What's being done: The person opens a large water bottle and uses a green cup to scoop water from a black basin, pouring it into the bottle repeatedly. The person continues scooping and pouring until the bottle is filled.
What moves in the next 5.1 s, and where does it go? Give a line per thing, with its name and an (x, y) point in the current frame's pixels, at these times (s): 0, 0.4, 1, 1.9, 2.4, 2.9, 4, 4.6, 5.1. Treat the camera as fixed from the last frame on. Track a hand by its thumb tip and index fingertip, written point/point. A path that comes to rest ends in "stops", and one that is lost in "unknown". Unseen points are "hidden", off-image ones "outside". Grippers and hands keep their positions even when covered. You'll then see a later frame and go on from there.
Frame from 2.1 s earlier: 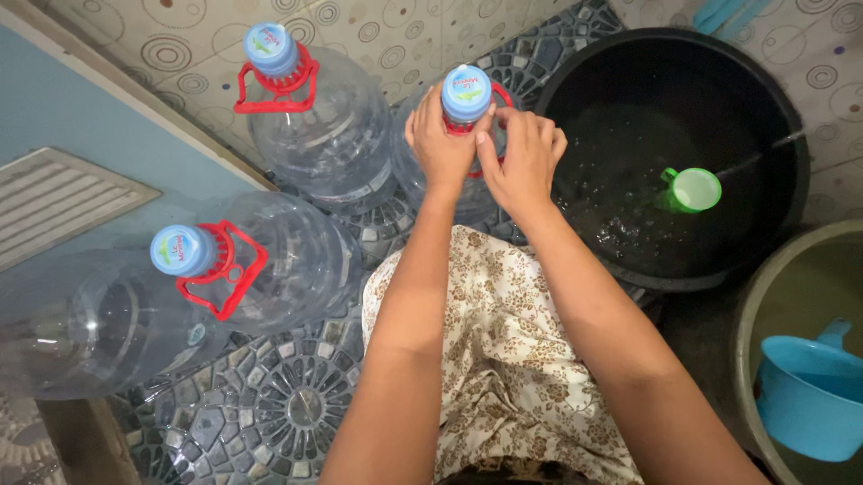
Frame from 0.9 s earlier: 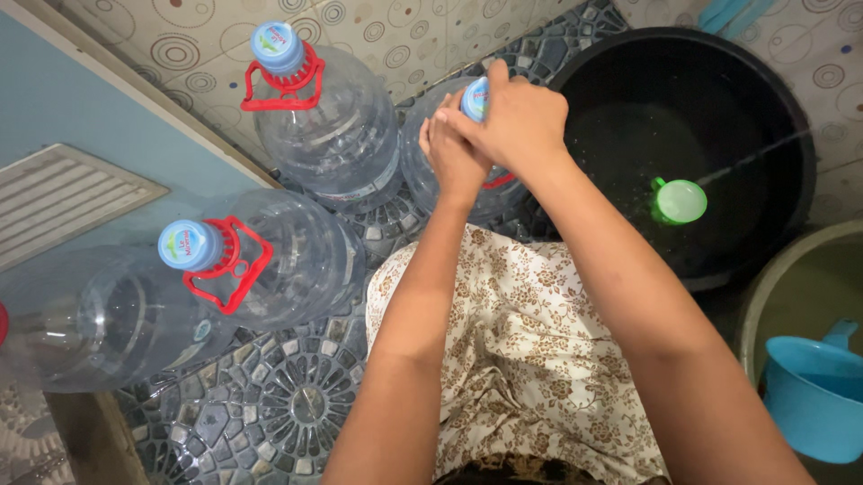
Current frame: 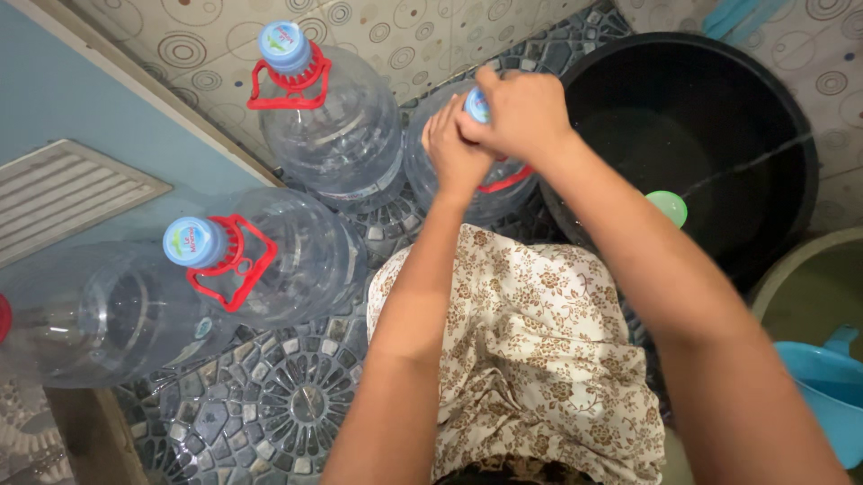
blue bottle cap: (477, 105) (480, 115) (579, 180) (556, 217) (561, 142) (407, 111) (404, 92) (375, 67) (384, 67)
green plastic cup: (666, 209) (666, 209) (666, 209) (666, 209) (666, 209) (579, 203) (579, 183) (603, 194) (595, 190)
left hand: (493, 126)/(466, 95) (503, 138)/(464, 95) (512, 116)/(465, 83) (494, 96)/(445, 69) (511, 140)/(500, 123) (437, 88)/(415, 67) (416, 73)/(400, 62) (362, 60)/(354, 39) (382, 73)/(360, 40)
right hand: (457, 115)/(491, 91) (507, 155)/(463, 108) (584, 193)/(602, 179) (544, 232)/(568, 199) (541, 168)/(593, 110) (582, 201)/(561, 192) (590, 202)/(590, 202) (620, 204)/(613, 212) (608, 190)/(616, 190)

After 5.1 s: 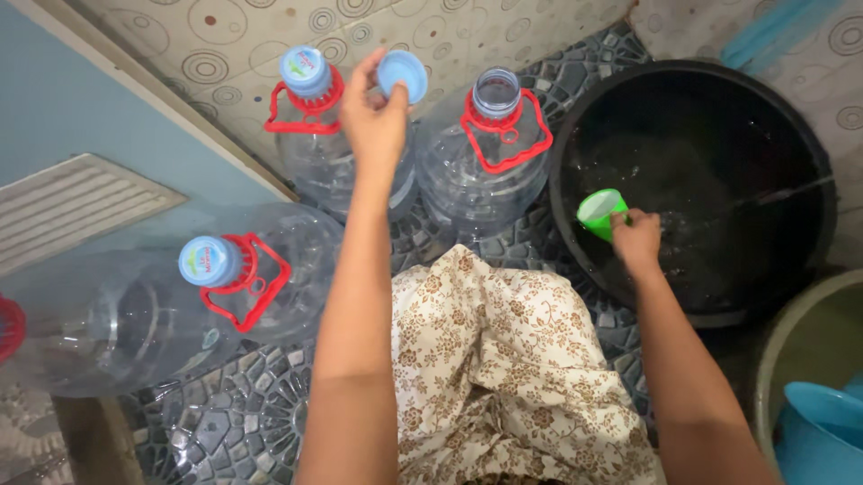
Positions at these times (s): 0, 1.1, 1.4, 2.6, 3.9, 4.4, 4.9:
blue bottle cap: (402, 77) (309, 69) (303, 66) (305, 48) stops
green plastic cup: (603, 213) (565, 136) (525, 133) (604, 195) (571, 49) (558, 43) (663, 155)
left hand: (400, 83)/(381, 49) (320, 63)/(295, 53) (322, 63)/(288, 50) (530, 140)/(498, 94) (527, 130)/(483, 96) stops
right hand: (616, 213)/(624, 214) (622, 91)/(611, 88) (580, 97)/(577, 102) (625, 207)/(626, 209) (586, 75)/(600, 68) (559, 93)/(571, 86) (640, 192)/(639, 184)

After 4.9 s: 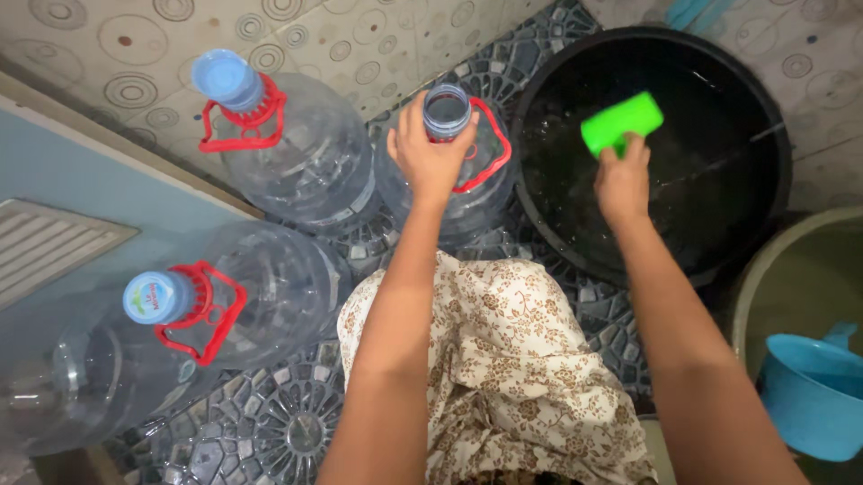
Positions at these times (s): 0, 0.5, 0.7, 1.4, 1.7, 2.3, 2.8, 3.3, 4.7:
green plastic cup: (622, 124) (562, 173) (561, 127) (514, 41) (505, 36) (487, 30) (602, 88) (565, 182) (499, 34)
left hand: (475, 119)/(427, 95) (475, 117)/(426, 92) (475, 117)/(427, 94) (480, 121)/(428, 92) (473, 133)/(416, 85) (478, 126)/(414, 75) (474, 121)/(424, 88) stops
right hand: (605, 163)/(603, 156) (584, 188)/(583, 187) (592, 145)/(593, 150) (548, 51)/(559, 54) (537, 50)/(550, 43) (504, 68)/(519, 62) (582, 140)/(585, 127) (582, 195)/(582, 196) (530, 47)/(546, 44)

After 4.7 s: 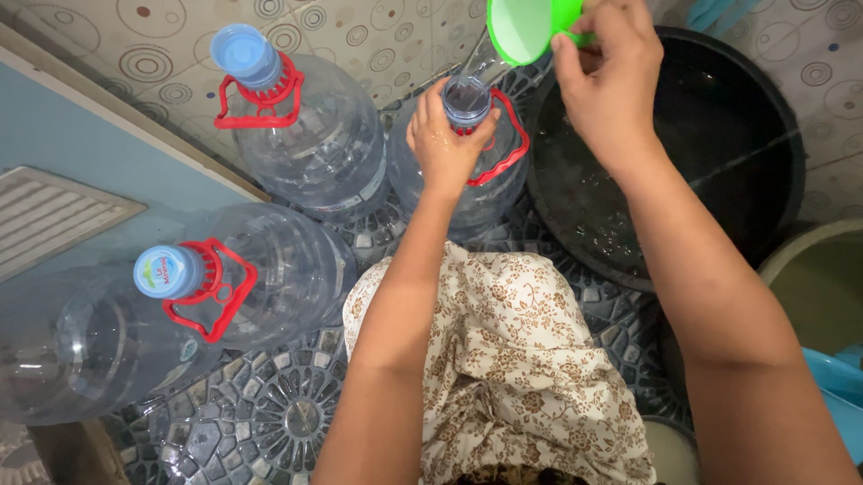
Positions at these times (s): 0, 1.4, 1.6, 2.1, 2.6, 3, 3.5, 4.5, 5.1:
green plastic cup: (531, 24) (581, 166) (580, 117) (535, 40) (528, 27) (515, 24) (621, 90) (555, 63) (532, 35)
right hand: (563, 38)/(579, 36) (602, 184)/(603, 185) (612, 138)/(614, 142) (574, 52)/(581, 57) (563, 41)/(579, 39) (537, 60)/(551, 57) (597, 137)/(604, 129) (602, 78)/(603, 85) (558, 53)/(576, 45)

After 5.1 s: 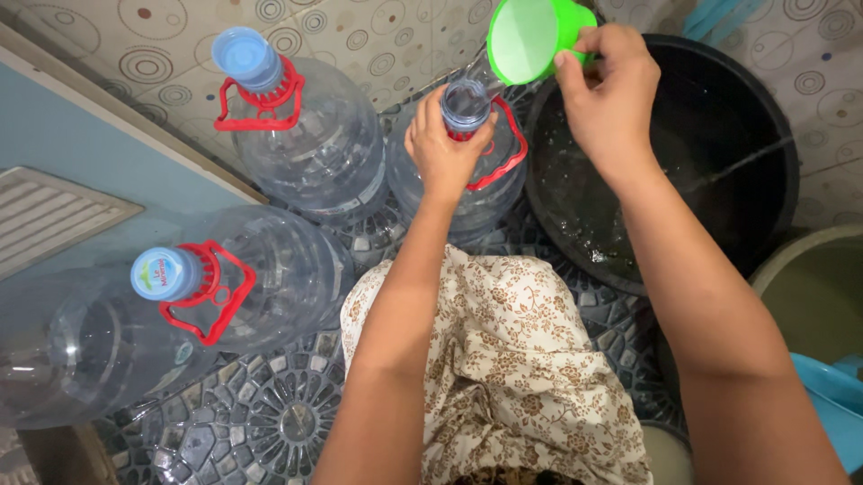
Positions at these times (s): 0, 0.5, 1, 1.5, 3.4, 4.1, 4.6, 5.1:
green plastic cup: (537, 38) (525, 27) (529, 60) (594, 93) (800, 97) (791, 125) (762, 139) (761, 136)
left hand: (494, 118)/(447, 86) (495, 119)/(446, 86) (492, 118)/(437, 81) (626, 136)/(548, 34) (821, 133)/(786, 42) (805, 163)/(775, 74) (775, 173)/(747, 89) (773, 172)/(748, 85)
right hand: (563, 55)/(580, 48) (537, 68)/(554, 62) (547, 102)/(563, 98) (654, 91)/(647, 101) unknown

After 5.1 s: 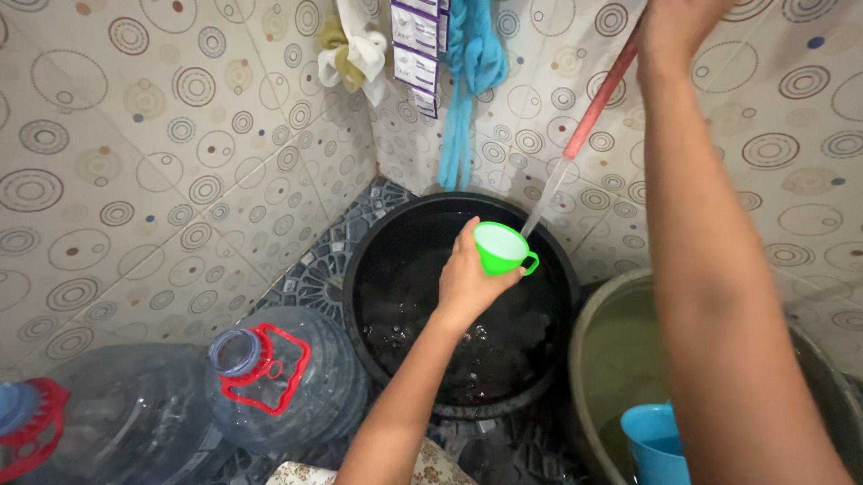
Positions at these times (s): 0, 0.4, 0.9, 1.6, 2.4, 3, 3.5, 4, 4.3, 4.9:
green plastic cup: (500, 249) (505, 251) (504, 251) (461, 297) (419, 329) (306, 285) (284, 281) (279, 288) (251, 296) (474, 317)
red water hose: (608, 84) (614, 82) (611, 87) (595, 138) hidden hidden hidden hidden hidden hidden
left hand: (522, 272)/(473, 217) (527, 274)/(476, 218) (526, 276)/(475, 219) (474, 326)/(430, 269) (319, 339)/(236, 339) (296, 331)/(232, 329) (294, 325)/(237, 324) (299, 325)/(241, 323) (298, 326)/(238, 324) (291, 328)/(233, 326)
right hand: outside (633, 8)/(632, 10) (627, 29)/(651, 15) (488, 296)/(486, 307) (443, 326)/(442, 330) (336, 276)/(347, 279) (311, 285)/(320, 275) (297, 313)/(305, 305) (281, 336)/(286, 331) (468, 335)/(470, 328)

